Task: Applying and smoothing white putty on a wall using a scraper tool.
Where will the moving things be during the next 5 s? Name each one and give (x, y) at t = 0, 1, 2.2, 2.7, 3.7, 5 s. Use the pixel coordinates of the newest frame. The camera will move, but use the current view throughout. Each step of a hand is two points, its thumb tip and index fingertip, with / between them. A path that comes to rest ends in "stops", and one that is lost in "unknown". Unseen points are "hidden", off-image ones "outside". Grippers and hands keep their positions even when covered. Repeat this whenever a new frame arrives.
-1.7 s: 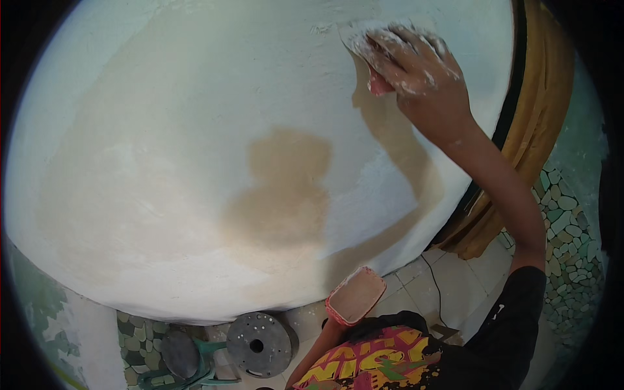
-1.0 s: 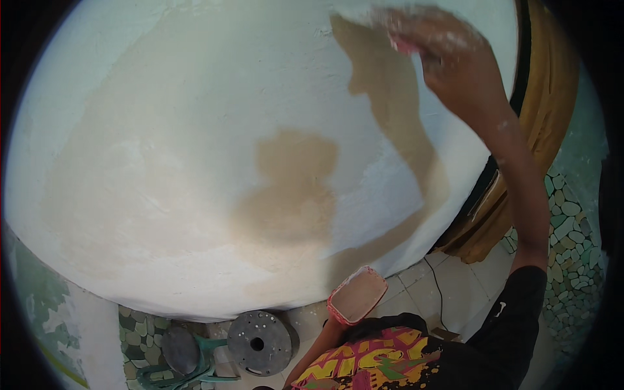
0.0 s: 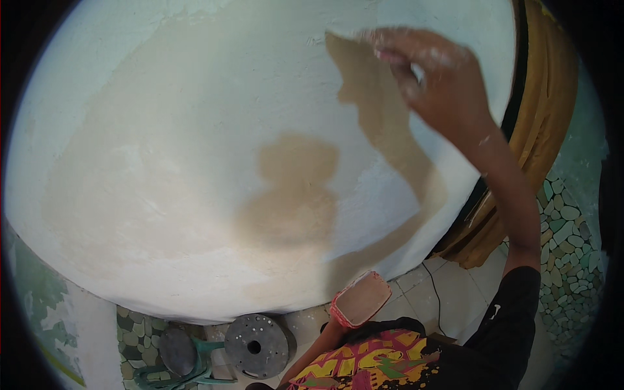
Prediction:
pink plastic putty scraper: (382, 47) (373, 57) (395, 55) (389, 50) (376, 39) (385, 271)
red rectangular putty container: (361, 299) (365, 298) (363, 298) (366, 300) (362, 301) (346, 304)
left hand: (351, 285)/(372, 278) (356, 283)/(376, 276) (357, 283)/(376, 276) (357, 285)/(376, 279) (354, 287)/(372, 279) (335, 286)/(354, 278)
right hand: (389, 65)/(367, 37) (395, 74)/(370, 50) (408, 74)/(396, 50) (436, 14)/outside (396, 59)/(371, 30) (397, 266)/(392, 259)

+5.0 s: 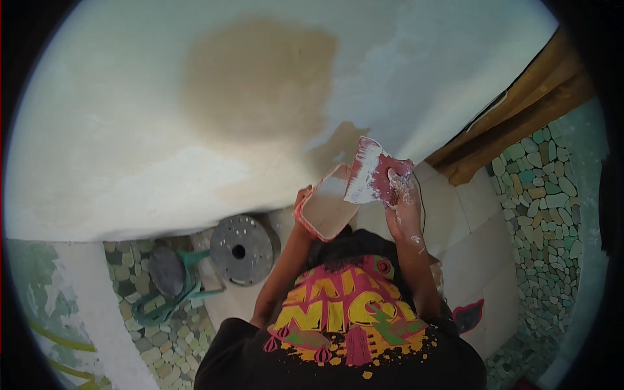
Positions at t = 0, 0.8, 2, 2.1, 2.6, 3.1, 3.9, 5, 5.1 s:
pink plastic putty scraper: (375, 174) (367, 201) (321, 228) (322, 227) (334, 206) (403, 160) (462, 29) outside outside
red rectangular putty container: (327, 205) (312, 227) (313, 228) (313, 228) (302, 221) (291, 207) (303, 200) (316, 197) (316, 196)
left hand: (314, 183)/(336, 174) (282, 196)/(306, 197) (303, 197)/(315, 199) (303, 198)/(315, 201) (291, 193)/(304, 195) (282, 196)/(309, 184) (291, 183)/(317, 173) (300, 182)/(327, 173) (302, 180)/(329, 172)
right hand: (390, 170)/(385, 160) (369, 213)/(366, 206) (336, 234)/(316, 233) (337, 234)/(317, 233) (347, 222)/(329, 217) (406, 165)/(412, 153) (444, 48)/(455, 22) outside outside

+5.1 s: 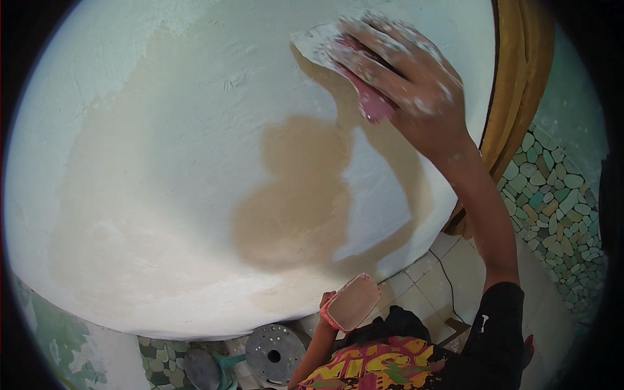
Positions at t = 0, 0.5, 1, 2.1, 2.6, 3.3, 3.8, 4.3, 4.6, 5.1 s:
pink plastic putty scraper: (351, 68) (355, 67) (352, 85) (365, 3) outside (412, 10) (418, 26) (409, 92) (383, 71) (408, 89)
left hand: (337, 290)/(360, 279) (336, 290)/(360, 280) (332, 287)/(356, 277) (340, 290)/(361, 277) (340, 288)/(362, 275) (337, 288)/(359, 277) (329, 290)/(356, 280) (328, 296)/(349, 285) stops
right hand: (368, 89)/(345, 60) (370, 80)/(352, 55) (361, 97)/(343, 75) (388, 18)/outside outside outside (419, 41)/(389, 18) (407, 98)/(396, 78) (388, 89)/(376, 60) (422, 101)/(398, 74)

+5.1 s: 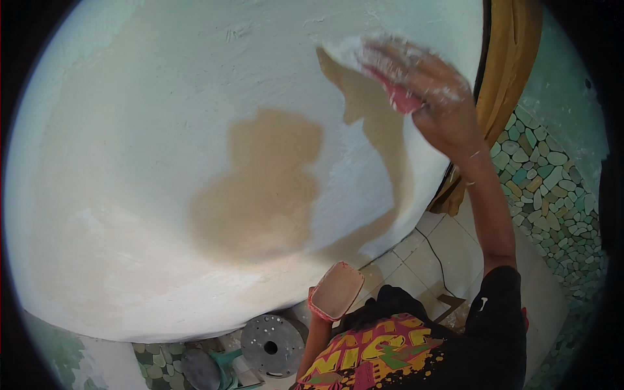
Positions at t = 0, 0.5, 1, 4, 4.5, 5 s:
pink plastic putty scraper: (380, 74) (375, 82) (367, 90) (374, 66) (357, 128) (347, 64)
right hand: (396, 85)/(368, 59) (394, 86)/(364, 62) (378, 95)/(358, 73) (375, 81)/(358, 54) (364, 138)/(352, 116) (360, 79)/(345, 50)

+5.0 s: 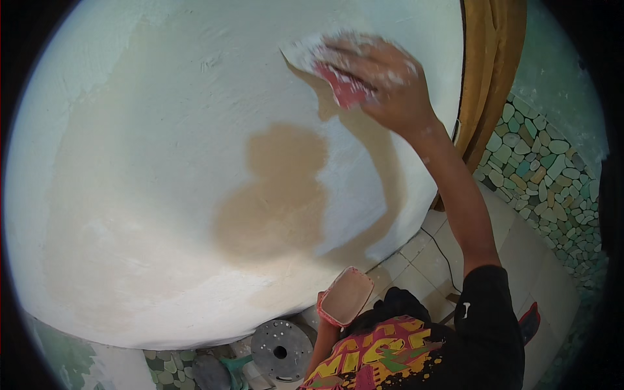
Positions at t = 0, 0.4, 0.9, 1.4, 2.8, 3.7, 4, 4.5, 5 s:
pink plastic putty scraper: (330, 70) (362, 2) (373, 92) (350, 7) (394, 95) (399, 163) (395, 233) (379, 225) (337, 336)
red rectangular putty container: (345, 296) (340, 292) (341, 288) (343, 291) (346, 287) (339, 286) (349, 289) (355, 293) (342, 327)
left hand: (325, 287)/(346, 273) (318, 282)/(343, 266) (316, 278)/(344, 265) (320, 280)/(346, 267) (328, 276)/(352, 263) (317, 282)/(337, 260) (324, 293)/(339, 275) (324, 297)/(339, 281) (315, 321)/(327, 313)
right hand: (344, 84)/(326, 56) (384, 21)/outside (402, 95)/(365, 78) (365, 15)/outside (402, 111)/(379, 91) (408, 175)/(399, 157) (396, 233)/(393, 226) (385, 228)/(377, 224) (349, 328)/(333, 335)

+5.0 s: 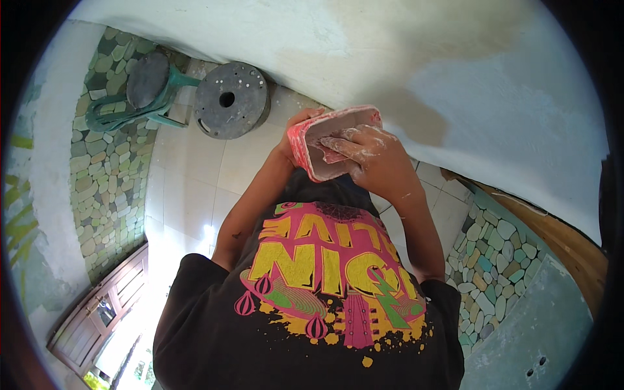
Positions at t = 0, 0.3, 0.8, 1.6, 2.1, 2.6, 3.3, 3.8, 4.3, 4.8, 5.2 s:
pink plastic putty scraper: (331, 150) (304, 160) (278, 163) (289, 151) (350, 137) (434, 133) (581, 113) (583, 127) hidden hidden hidden
red rectangular putty container: (330, 143) (309, 154) (284, 152) (284, 156) (286, 134) (319, 118) (344, 98) (357, 100) (364, 108) stops
left hand: (316, 109)/(336, 117) (301, 118)/(316, 126) (280, 118)/(289, 126) (278, 121)/(290, 131) (319, 148)/(331, 126) (320, 89)/(347, 107) (342, 76)/(368, 86) (360, 77)/(384, 89) (368, 87)/(394, 100) (367, 91)/(391, 104) (368, 93)/(392, 103)
right hand: (348, 158)/(330, 146) (318, 168)/(304, 158) (288, 172)/(275, 163) (294, 161)/(286, 149) (357, 147)/(364, 133) (436, 145)/(446, 135) unknown

